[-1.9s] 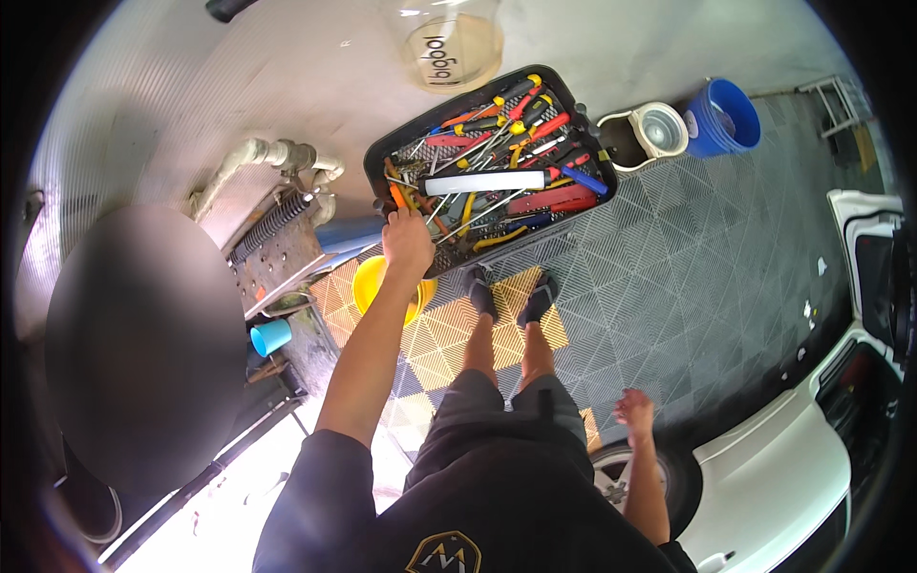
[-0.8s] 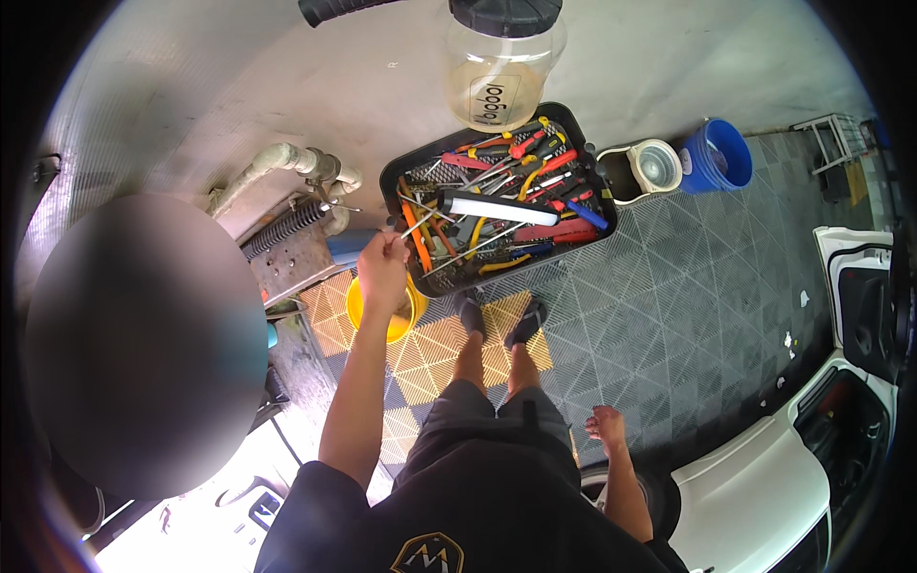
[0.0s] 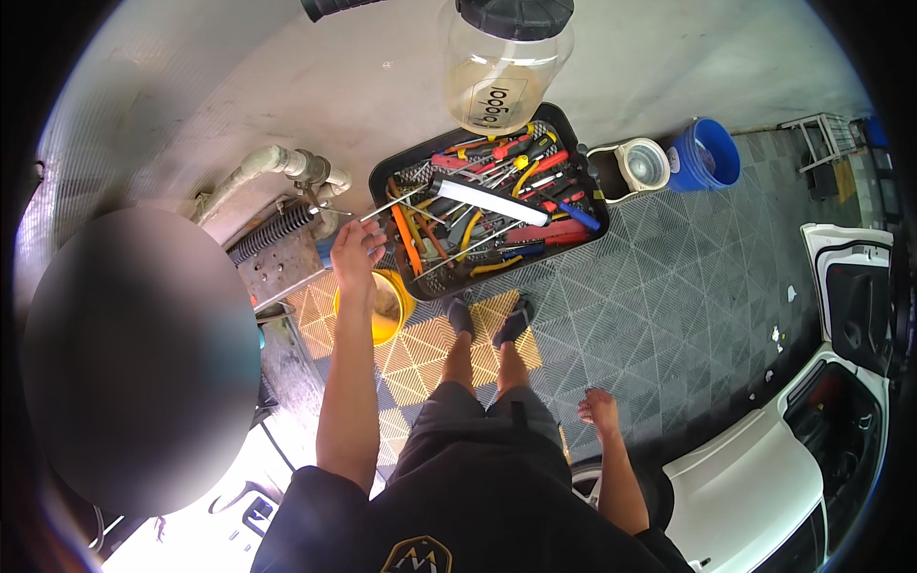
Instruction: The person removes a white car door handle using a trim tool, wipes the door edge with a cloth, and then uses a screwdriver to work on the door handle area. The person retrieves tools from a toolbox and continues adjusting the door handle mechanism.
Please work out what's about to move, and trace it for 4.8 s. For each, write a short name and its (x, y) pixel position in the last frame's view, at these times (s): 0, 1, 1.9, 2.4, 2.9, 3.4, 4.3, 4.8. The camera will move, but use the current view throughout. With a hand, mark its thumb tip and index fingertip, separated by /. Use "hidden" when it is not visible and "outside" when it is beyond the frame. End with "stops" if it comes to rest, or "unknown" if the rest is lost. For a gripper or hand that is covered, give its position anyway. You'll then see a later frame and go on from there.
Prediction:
long screwdriver with red and black handle: (408, 195) (433, 142) (381, 203) (403, 218) (439, 164) (497, 177) stops
left hand: (356, 222)/(366, 219) (377, 148)/(384, 139) (331, 226)/(327, 213) (270, 235)/(269, 223) (346, 217)/(350, 216) (382, 224)/(384, 214) (441, 274)/(433, 266) (444, 283)/(442, 274)

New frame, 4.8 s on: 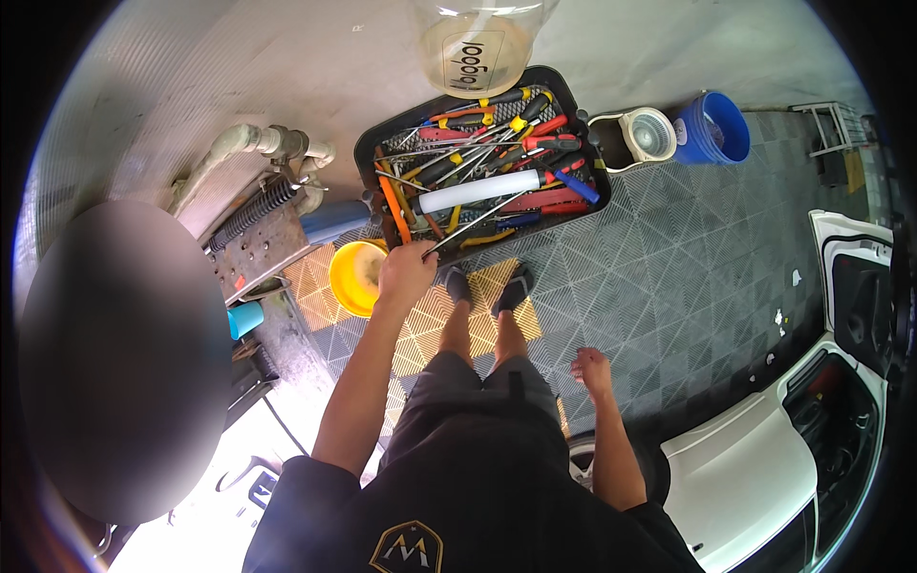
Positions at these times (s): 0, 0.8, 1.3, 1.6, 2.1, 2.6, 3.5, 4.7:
long screwdriver with red and black handle: (494, 145) (494, 145) (484, 133) (469, 143) stops
left hand: (436, 255)/(433, 245) (450, 244)/(439, 248) stops
right hand: (581, 351)/(576, 351) (561, 164)/(553, 157) (567, 152)/(550, 137) (568, 168)/(553, 152) (562, 174)/(546, 145) (558, 154)/(554, 146) (495, 153)/(494, 145) (494, 149)/(499, 145)

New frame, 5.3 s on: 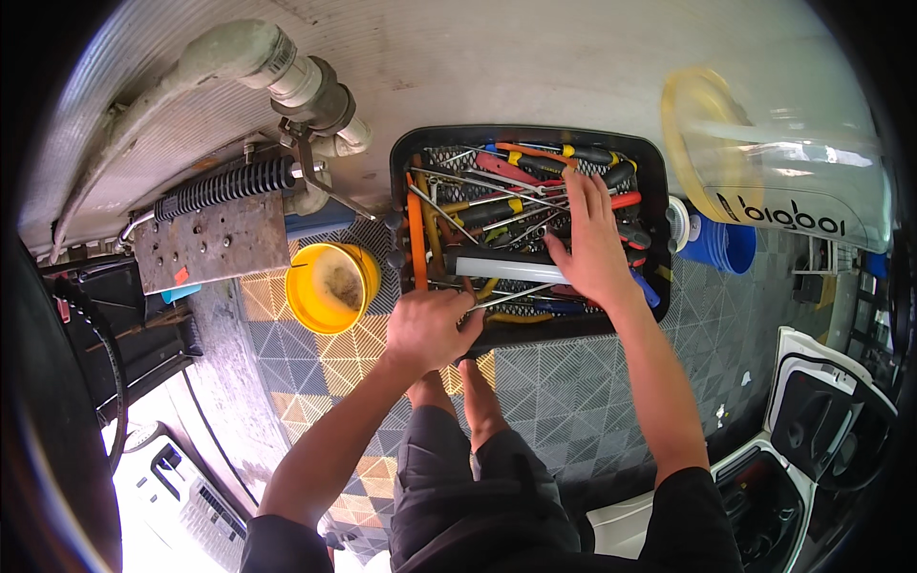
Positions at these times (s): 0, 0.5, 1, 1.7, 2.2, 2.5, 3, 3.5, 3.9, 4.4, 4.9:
black and orange screwdriver: hidden hidden hidden (630, 242) (676, 501) outside outside outside outside outside outside
white tube work light: (521, 269) (543, 266) (558, 318) (566, 303) (566, 303) (566, 303) hidden hidden hidden hidden hidden
left hand: (477, 314)/(463, 310) (475, 313)/(462, 309) (473, 306)/(463, 303) (476, 305)/(464, 296) (615, 478)/(635, 455) outside outside outside outside outside outside
right hand: (555, 227)/(566, 174) (592, 298)/(588, 264) (614, 324)/(592, 294) (642, 289)/(640, 273) (674, 509)/(691, 501) outside outside outside outside outside outside

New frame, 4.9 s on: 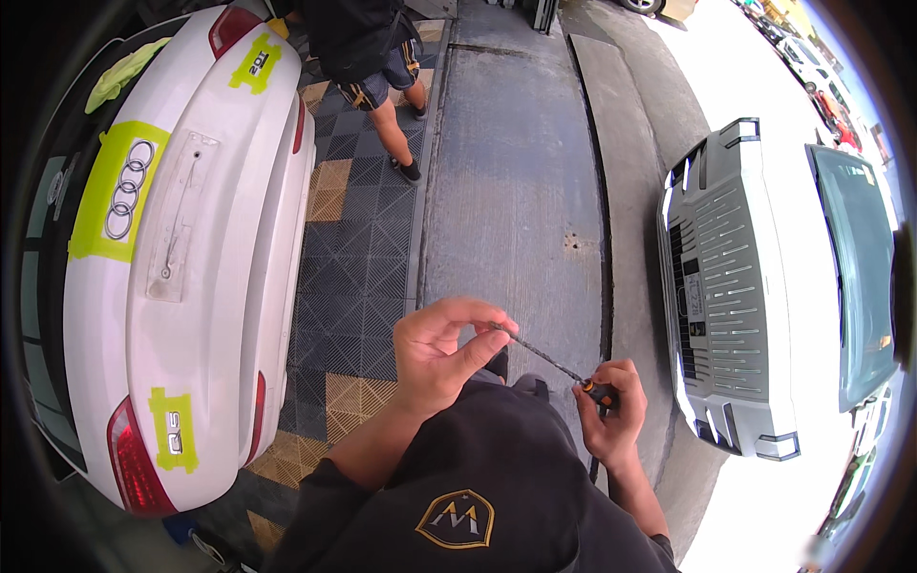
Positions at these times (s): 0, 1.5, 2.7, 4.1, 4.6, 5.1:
black and orange screwdriver: (570, 374) outside (239, 14) (167, 40) stops
white fuel filler door: hidden outside (156, 62) (161, 67) (158, 64) (157, 73)
left hand: (503, 337)/(499, 319) outside (155, 57)/(152, 64) (156, 58)/(151, 63) (163, 56)/(147, 63) (151, 64)/(150, 70)
right hand: (578, 388)/(598, 376) outside (246, 7)/(241, 13) (171, 35)/(171, 37) (167, 37)/(166, 42) (165, 39)/(165, 44)

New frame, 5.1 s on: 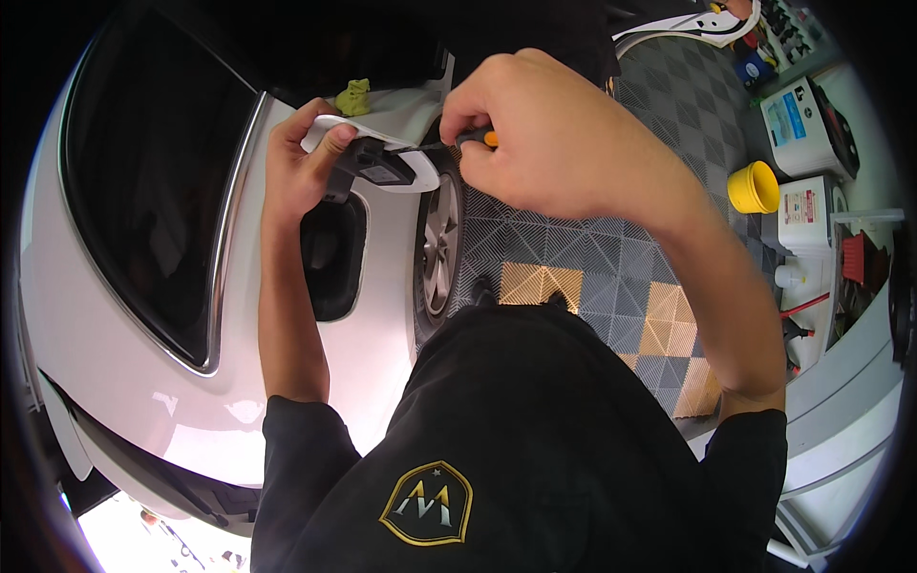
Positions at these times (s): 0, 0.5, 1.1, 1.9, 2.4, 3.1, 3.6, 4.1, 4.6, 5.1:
black and orange screwdriver: (453, 142) (444, 150) (449, 145) (425, 181) (443, 154) (466, 132) (448, 191) (453, 217) (442, 194) (438, 217)
white fuel filler door: (372, 152) (383, 156) (388, 151) (372, 155) (379, 151) (355, 152) (361, 181) (368, 191) (364, 165) (360, 162)
left hand: (360, 126)/(345, 132) (365, 127)/(346, 136) (378, 127)/(355, 132) (361, 132)/(344, 136) (369, 125)/(349, 132) (375, 155)/(334, 132) (379, 195)/(361, 188) (384, 210)/(365, 212) (379, 188)/(358, 174) (377, 185)/(359, 171)
right hand: (484, 157)/(477, 146) (475, 163)/(469, 152) (466, 153)/(459, 140) (406, 195)/(407, 163) (406, 170)/(407, 156) (428, 155)/(418, 133) (418, 200)/(403, 183) (424, 224)/(414, 201) (430, 202)/(431, 172) (422, 219)/(431, 201)

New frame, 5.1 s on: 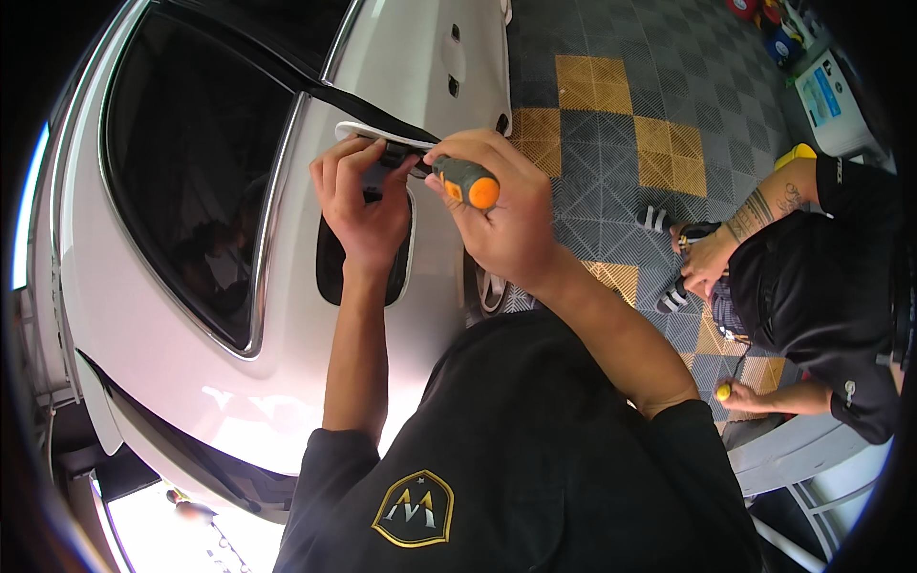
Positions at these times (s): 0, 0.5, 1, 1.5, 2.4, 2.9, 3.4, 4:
black and orange screwdriver: (449, 173) (445, 132) (577, 212) (540, 280) (500, 211) (487, 198) (499, 188) (474, 214)
white fuel filler door: (390, 145) (383, 135) (394, 154) (388, 168) (379, 165) (381, 161) (381, 158) (388, 163)
left hand: (403, 160)/(382, 145) (400, 156)/(379, 137) (395, 165)/(371, 150) (389, 182)/(361, 167) (390, 190)/(362, 170) (363, 186)/(341, 163) (365, 149)/(361, 146) (365, 155)/(362, 149)
right hand: (435, 177)/(440, 158) (431, 149)/(431, 134) (527, 210)/(527, 204) (499, 258)/(508, 237) (462, 195)/(466, 197) (455, 189)/(464, 193) (468, 180)/(472, 187) (444, 170)/(445, 191)

